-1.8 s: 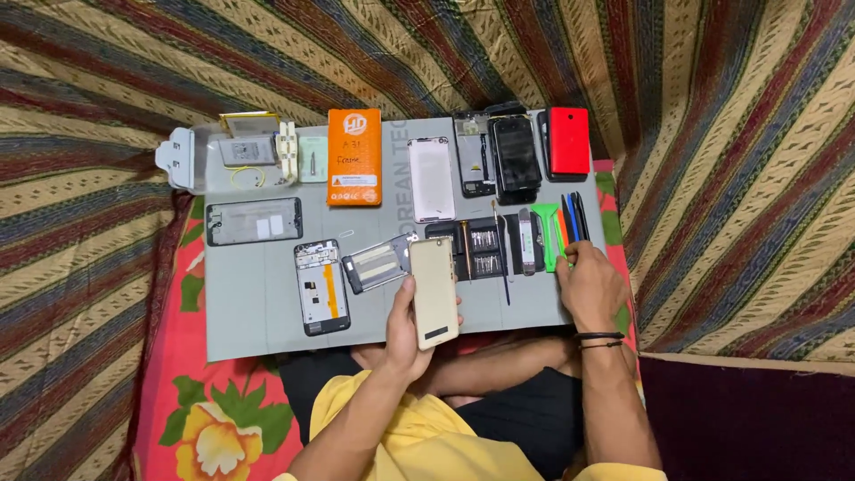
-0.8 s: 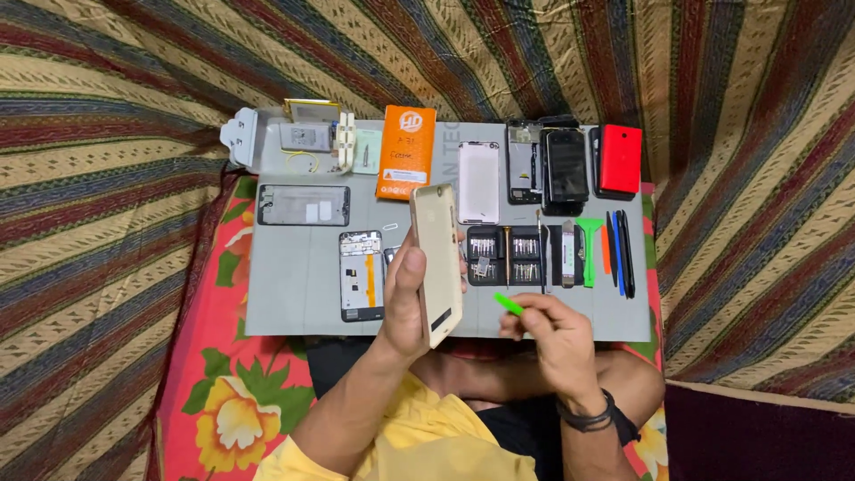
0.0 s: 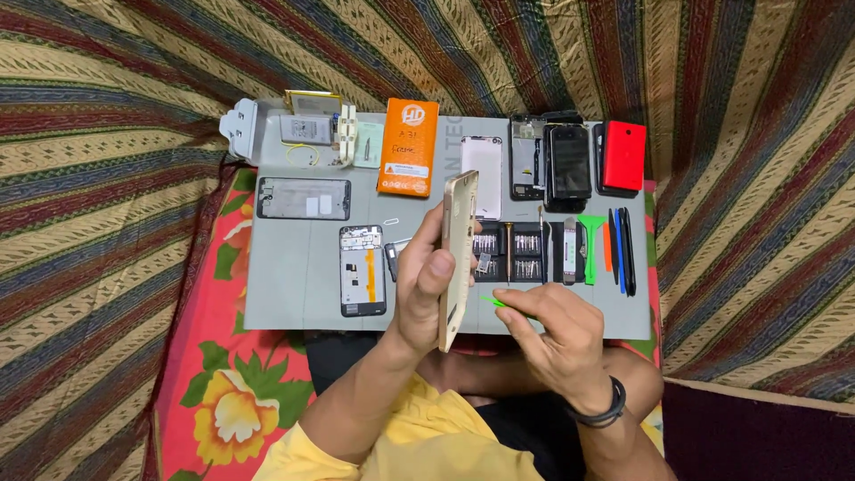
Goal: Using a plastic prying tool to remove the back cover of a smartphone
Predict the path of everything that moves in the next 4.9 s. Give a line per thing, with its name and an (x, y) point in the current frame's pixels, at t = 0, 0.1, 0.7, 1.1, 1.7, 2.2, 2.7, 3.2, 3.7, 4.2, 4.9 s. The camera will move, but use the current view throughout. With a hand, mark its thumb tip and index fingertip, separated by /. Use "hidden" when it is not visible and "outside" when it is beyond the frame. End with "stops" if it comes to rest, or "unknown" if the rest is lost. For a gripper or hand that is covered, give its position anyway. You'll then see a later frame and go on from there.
thin green plastic prying tool: (506, 307) (500, 308) (490, 308) (487, 306) (485, 309) (485, 307) (488, 313) (491, 311) (490, 311) (487, 306) (485, 301)
left hand: (446, 257)/(468, 199) (446, 257)/(469, 197) (459, 258)/(462, 194) (462, 255)/(465, 195) (458, 253)/(468, 192) (456, 258)/(467, 196) (454, 282)/(465, 200) (461, 283)/(471, 202) (461, 284)/(472, 200) (455, 291)/(468, 203) (447, 292)/(462, 203)
right hand: (501, 309)/(500, 294) (493, 312)/(495, 297) (487, 312)/(488, 298) (488, 310)/(486, 298) (488, 314)/(485, 301) (488, 310)/(486, 300) (486, 317)/(484, 302) (489, 310)/(490, 301) (487, 312)/(486, 302) (488, 308)/(488, 297) (483, 303)/(485, 293)

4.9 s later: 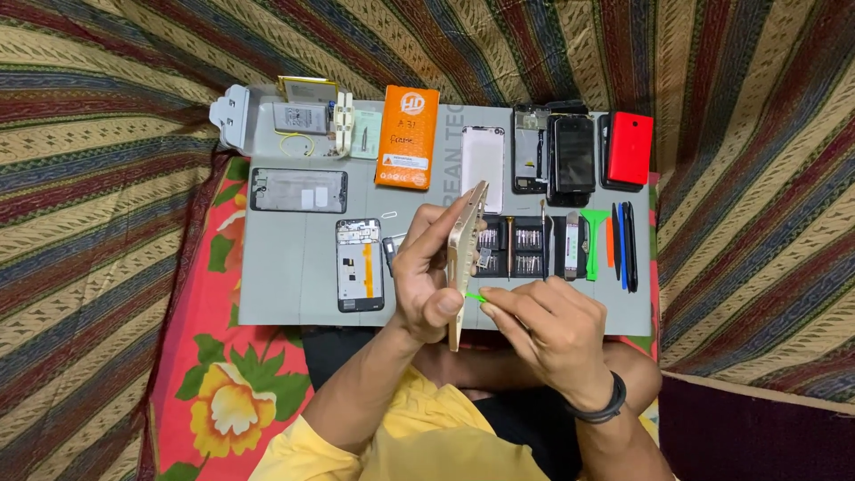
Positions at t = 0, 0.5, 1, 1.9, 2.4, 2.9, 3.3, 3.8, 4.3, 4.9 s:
left hand: (449, 297)/(465, 201) (448, 309)/(465, 202) (464, 318)/(471, 203) (465, 328)/(473, 210) (456, 337)/(472, 216) (454, 331)/(473, 212) (447, 295)/(465, 200) (450, 284)/(468, 202) (447, 277)/(466, 200) (448, 263)/(467, 200)
right hand: (485, 304)/(486, 293) (483, 294)/(484, 283) (494, 295)/(483, 292) (495, 294)/(485, 289) (494, 300)/(485, 294) (497, 302)/(487, 296) (495, 302)/(488, 295) (499, 294)/(489, 288) stops

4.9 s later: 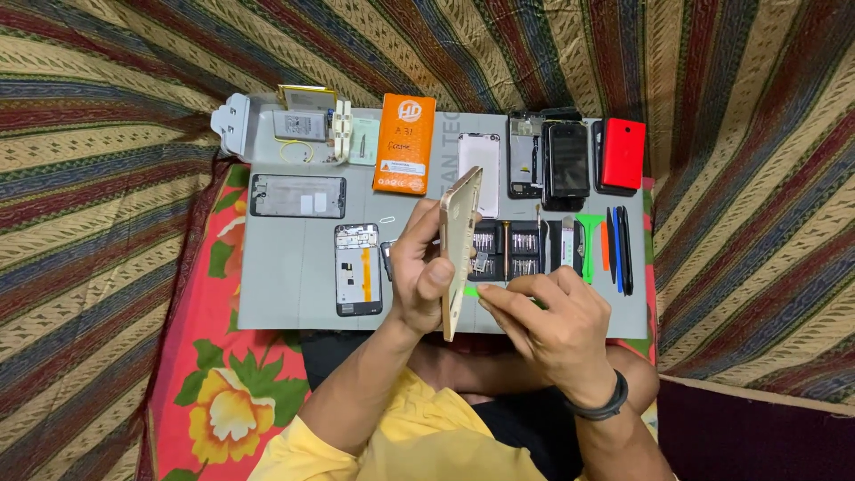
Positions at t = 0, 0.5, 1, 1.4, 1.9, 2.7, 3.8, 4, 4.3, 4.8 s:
gold smartphone back cover: (458, 250) (460, 248) (465, 241) (471, 250) (479, 253) stops
thin green plastic prying tool: (485, 294) (489, 292) (497, 283) (500, 289) (508, 287) stops
left hand: (443, 264)/(462, 203) (447, 260)/(465, 207) (446, 261)/(485, 201) (448, 280)/(487, 221) (459, 295)/(493, 214) stops
right hand: (491, 294)/(481, 291) (497, 293)/(488, 290) (501, 283)/(495, 275) stops

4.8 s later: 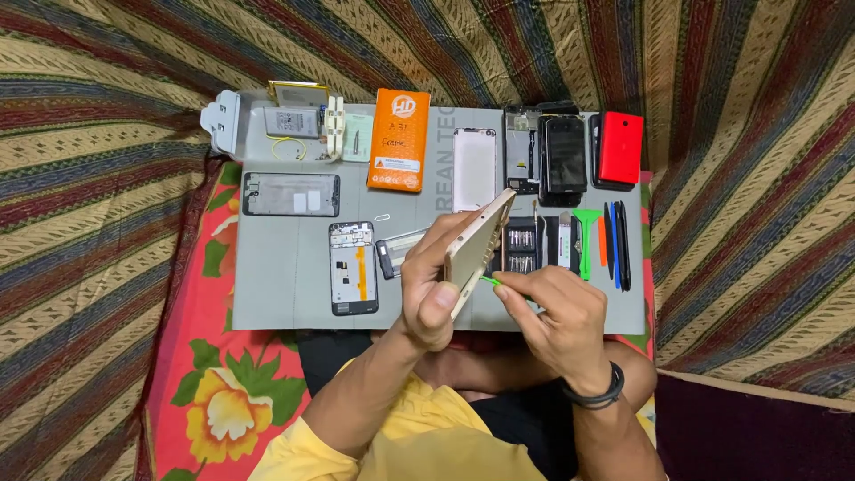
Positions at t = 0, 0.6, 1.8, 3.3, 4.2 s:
gold smartphone back cover: (477, 251) (473, 253) (474, 255) (457, 258) (460, 259)
thin green plastic prying tool: (504, 285) (500, 296) (504, 289) (497, 304) (487, 316)
left hand: (451, 294)/(486, 211) (450, 292)/(484, 211) (451, 297)/(485, 217) (433, 292)/(471, 219) (436, 295)/(472, 220)
right hand: (502, 285)/(492, 278) (494, 293)/(485, 286) (500, 290)/(491, 284) (492, 303)/(491, 292) (482, 316)/(481, 307)

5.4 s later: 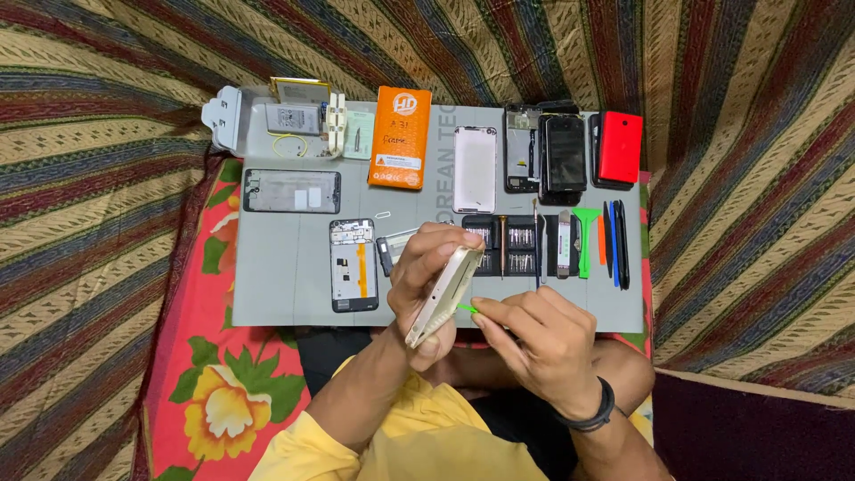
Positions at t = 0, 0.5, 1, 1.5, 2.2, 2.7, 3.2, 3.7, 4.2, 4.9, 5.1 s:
gold smartphone back cover: (445, 294) (438, 281) (436, 283) (434, 286) (436, 287) (435, 288) (426, 308) (430, 328) (431, 325) (425, 309) (412, 287)
thin green plastic prying tool: (481, 311) (474, 310) (472, 311) (472, 312) (474, 316) (477, 315) (479, 320) (483, 323) (483, 325) (481, 320) (513, 271)
left hand: (417, 344)/(452, 251) (418, 323)/(446, 242) (416, 327)/(446, 244) (415, 331)/(442, 246) (417, 330)/(438, 247) (416, 331)/(435, 248) (405, 351)/(426, 268) (423, 318)/(430, 293) (420, 337)/(428, 290) (406, 350)/(417, 271) (398, 336)/(402, 243)
right hand: (478, 312)/(475, 304) (470, 311)/(468, 302) (469, 311)/(467, 302) (469, 313)/(466, 303) (471, 316)/(468, 306) (471, 316)/(469, 306) (467, 319)/(465, 310) (471, 320)/(465, 313) (471, 324)/(462, 315) (468, 317)/(459, 310) (511, 265)/(506, 254)

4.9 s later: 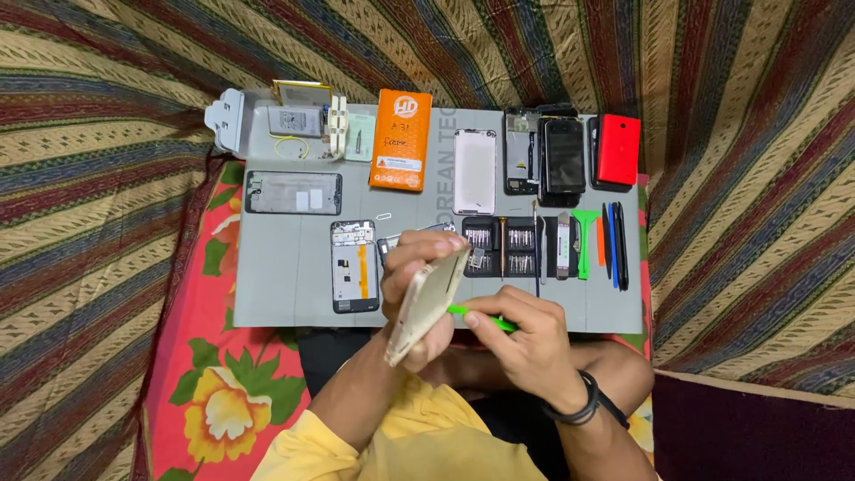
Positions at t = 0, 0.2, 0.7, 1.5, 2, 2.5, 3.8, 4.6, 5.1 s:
gold smartphone back cover: (426, 305) (413, 283) (445, 283) (448, 289) (459, 291) stops
thin green plastic prying tool: (481, 318) (512, 270) (511, 249) (518, 264) (511, 262) (509, 257) (512, 257) stops
left hand: (407, 346)/(418, 268) (399, 332)/(403, 240) (402, 340)/(418, 255) (451, 243)/(480, 233) (467, 250)/(486, 238) (473, 255)/(486, 240) (471, 249)/(489, 235) stops
right hand: (468, 314)/(459, 308) (510, 263)/(505, 253) (482, 249)/(486, 258) (510, 260)/(505, 251) (505, 260)/(496, 251) (503, 255)/(495, 248) (504, 255)/(498, 247) (505, 253)/(501, 243) (508, 251)/(503, 241)

